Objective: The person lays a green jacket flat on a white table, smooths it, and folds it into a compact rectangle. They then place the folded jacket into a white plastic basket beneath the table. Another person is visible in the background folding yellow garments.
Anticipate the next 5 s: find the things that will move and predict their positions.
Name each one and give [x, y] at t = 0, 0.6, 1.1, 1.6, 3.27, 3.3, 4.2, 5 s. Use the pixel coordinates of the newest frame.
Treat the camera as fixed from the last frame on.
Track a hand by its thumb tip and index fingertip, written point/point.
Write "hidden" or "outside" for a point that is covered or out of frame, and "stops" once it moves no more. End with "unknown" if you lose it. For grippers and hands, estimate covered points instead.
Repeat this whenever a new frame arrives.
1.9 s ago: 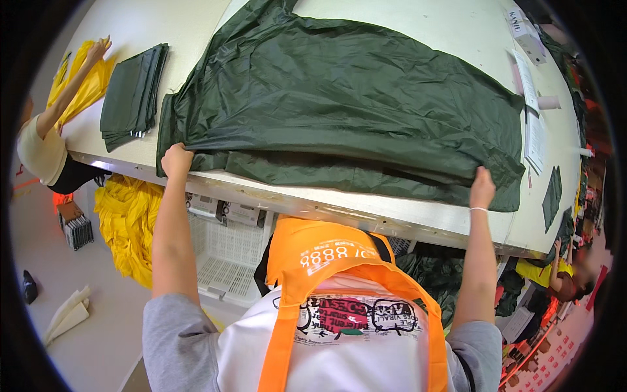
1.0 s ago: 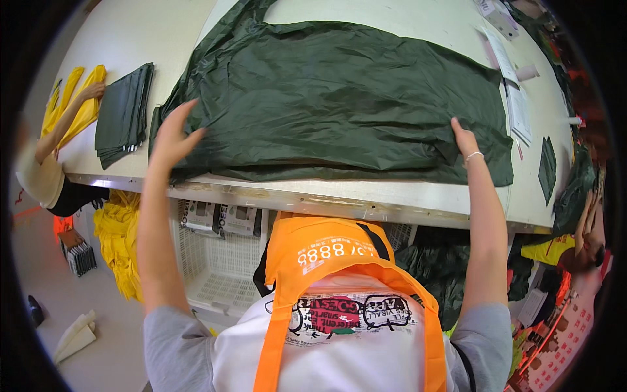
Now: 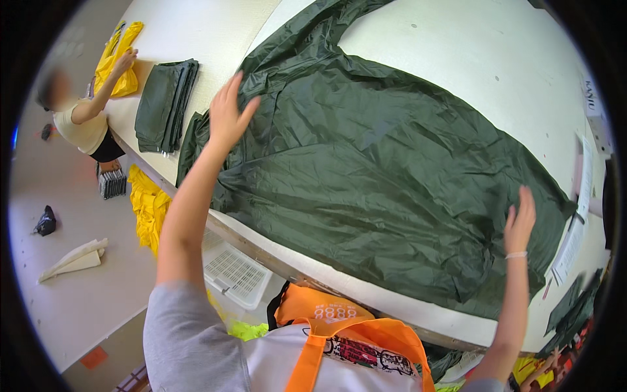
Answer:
dark green jacket: [367, 171] [398, 204] [375, 230] [359, 235] [298, 213] [299, 214] [286, 234] [361, 233]
left hand: [260, 102]/[241, 75] [229, 81]/[217, 79] [238, 219]/[222, 201] [237, 229]/[228, 212] [254, 241]/[241, 224] [254, 241]/[242, 225] [203, 148]/[198, 130] [296, 218]/[268, 176]
right hand: [514, 210]/[522, 187] [549, 263]/[552, 244] [486, 316]/[498, 299] [401, 233]/[386, 217] [243, 51]/[248, 48] [256, 51]/[260, 49] outside [478, 273]/[490, 267]

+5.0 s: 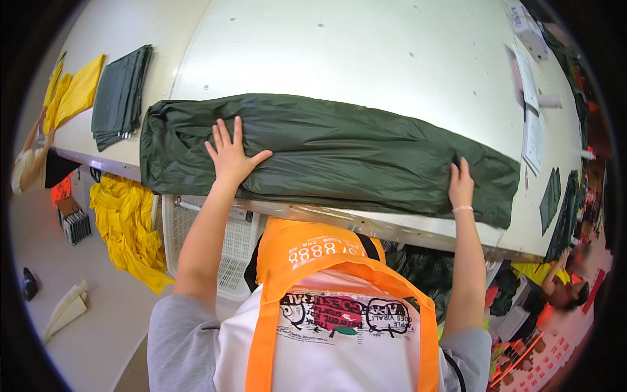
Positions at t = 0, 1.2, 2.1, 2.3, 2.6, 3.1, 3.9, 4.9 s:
dark green jacket: [333, 155] [387, 163] [341, 138] [241, 139] [245, 136] [264, 138] [271, 137] [211, 134]
left hand: [268, 150]/[236, 113] [354, 165]/[349, 129] [367, 138]/[353, 114] [364, 146]/[353, 124] [363, 156]/[350, 135] [379, 172]/[367, 147] [181, 154]/[169, 152] [163, 119]/[167, 122]
right hand: [454, 165]/[463, 158] [491, 211]/[490, 221] [478, 90]/[458, 66] [195, 147]/[197, 111] [229, 119]/[221, 106] [373, 78]/[386, 94] [320, 153]/[308, 127] [197, 106]/[191, 96]

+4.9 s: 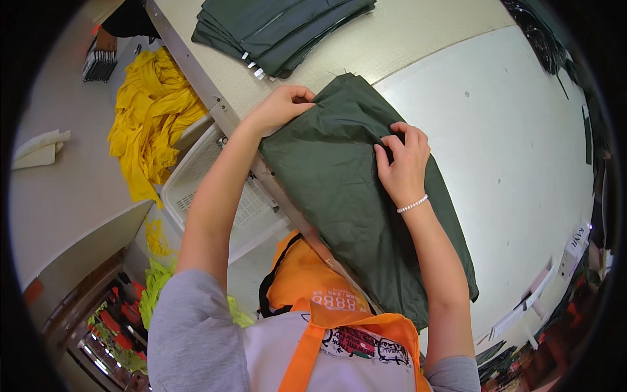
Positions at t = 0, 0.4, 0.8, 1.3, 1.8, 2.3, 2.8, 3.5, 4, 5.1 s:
dark green jacket: [367, 196] [368, 199] [379, 197] [382, 201] [386, 261] [400, 233] [400, 229] [392, 231] [402, 231] [413, 240]
left hand: [317, 104]/[315, 107] [285, 176]/[282, 179] [314, 182]/[316, 169] [322, 197]/[311, 169] [326, 297]/[330, 280] [328, 223]/[329, 234] [327, 222]/[333, 232] [378, 221]/[392, 192] [375, 206]/[391, 180] [426, 270]/[444, 253]
right hand: [377, 150]/[383, 137] [375, 137]/[386, 123] [389, 136]/[395, 121] [401, 137]/[401, 92] [461, 281]/[456, 243] [422, 146]/[432, 158] [416, 163]/[428, 167] [407, 150]/[417, 123] [443, 230]/[462, 216] [434, 303]/[450, 298]

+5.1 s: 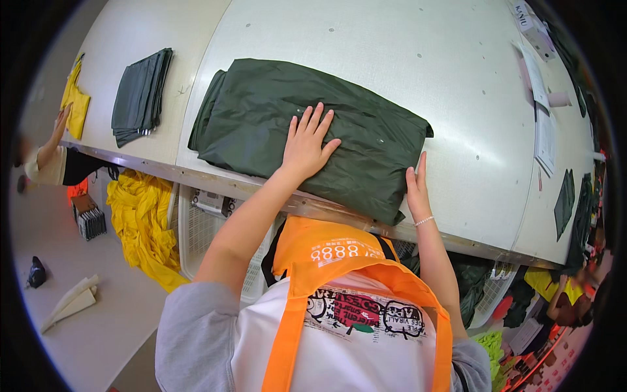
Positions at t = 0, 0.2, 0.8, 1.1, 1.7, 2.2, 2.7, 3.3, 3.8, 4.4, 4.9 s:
dark green jacket: [318, 135] [317, 134] [320, 152] [324, 151] [321, 155] [313, 101] [321, 143] [323, 139] [326, 148] [295, 156] [314, 153]
small red thread snips: [540, 178] [540, 178] [540, 178] [540, 178] [540, 178] [540, 178] [540, 178] [540, 178] [540, 178] [525, 160] [513, 146]
left hand: [336, 140]/[331, 112] [334, 137]/[332, 112] [308, 148]/[333, 141] [314, 144]/[339, 142] [248, 138]/[246, 137] [249, 114]/[236, 102] [284, 199]/[287, 186] [283, 141]/[254, 130] [301, 175]/[271, 148] [239, 202]/[238, 209] [271, 185]/[277, 182]
right hand: [404, 169]/[425, 153] [408, 172]/[424, 145] [299, 109]/[306, 91] [363, 144]/[377, 144] [343, 97]/[357, 94] [392, 85]/[390, 74] [390, 179]/[384, 177] [360, 137]/[392, 117] [362, 174]/[374, 167] [537, 188]/[542, 181] [514, 152]/[514, 145]

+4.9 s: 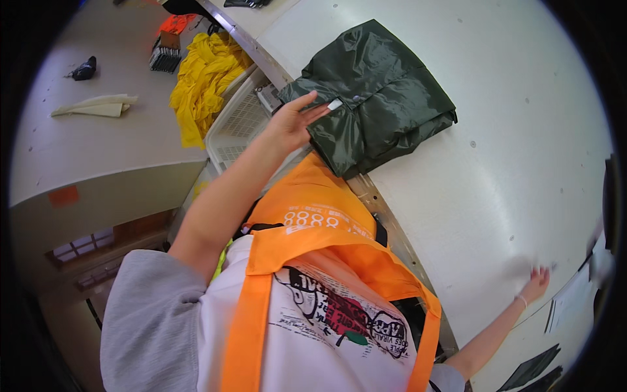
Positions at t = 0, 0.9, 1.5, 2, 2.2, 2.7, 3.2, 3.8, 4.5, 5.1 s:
dark green jacket: [372, 98] [364, 89] [368, 99] [377, 98] [375, 99] [358, 107] [358, 22] [357, 33] [433, 168] [327, 109]
dark green zip pouch: outside outside outside outside outside outside outside outside [367, 46] [363, 40]
small red thread snips: [545, 269] [306, 83] [542, 247] [529, 270] stops
left hand: [313, 92]/[322, 98] [326, 104]/[350, 98] [278, 112]/[287, 118] [336, 89]/[344, 55] [340, 100]/[333, 56] [312, 116]/[308, 93] [347, 68]/[353, 59] outside [372, 90]/[378, 75] [359, 60]/[362, 59]
right hand: [541, 273]/[546, 268] [359, 96]/[363, 90] [537, 243]/[542, 245] [387, 131]/[436, 141] [384, 131]/[433, 148] [362, 141]/[412, 164] [314, 49]/[343, 27] [332, 65]/[355, 36] [419, 185]/[427, 186] [332, 163]/[339, 136]

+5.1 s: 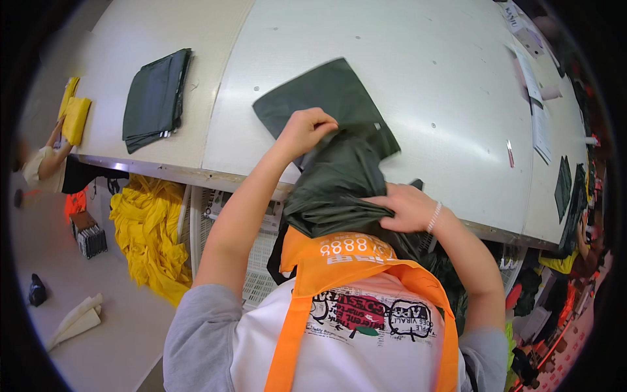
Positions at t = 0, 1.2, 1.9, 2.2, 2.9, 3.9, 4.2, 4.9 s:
dark green jacket: [343, 186] [372, 171] [379, 158] [352, 149] [347, 155] [383, 110] [395, 111] [417, 131]
dark green zip pouch: [328, 110] [325, 115] [397, 98] [356, 94] [363, 101] [383, 85] [397, 90] [385, 97]
left hand: [331, 129]/[331, 126] [374, 128]/[360, 120] [342, 154]/[342, 130] [336, 155]/[338, 149] [346, 155]/[347, 149] [383, 144]/[413, 120] [397, 130]/[428, 112] [397, 137]/[424, 117]
right hand: [385, 219]/[368, 198] [362, 170]/[362, 156] [395, 117]/[400, 102] [375, 116]/[378, 112] [343, 105]/[347, 89] [379, 145]/[370, 145] [390, 149]/[380, 149] [399, 150]/[402, 152]

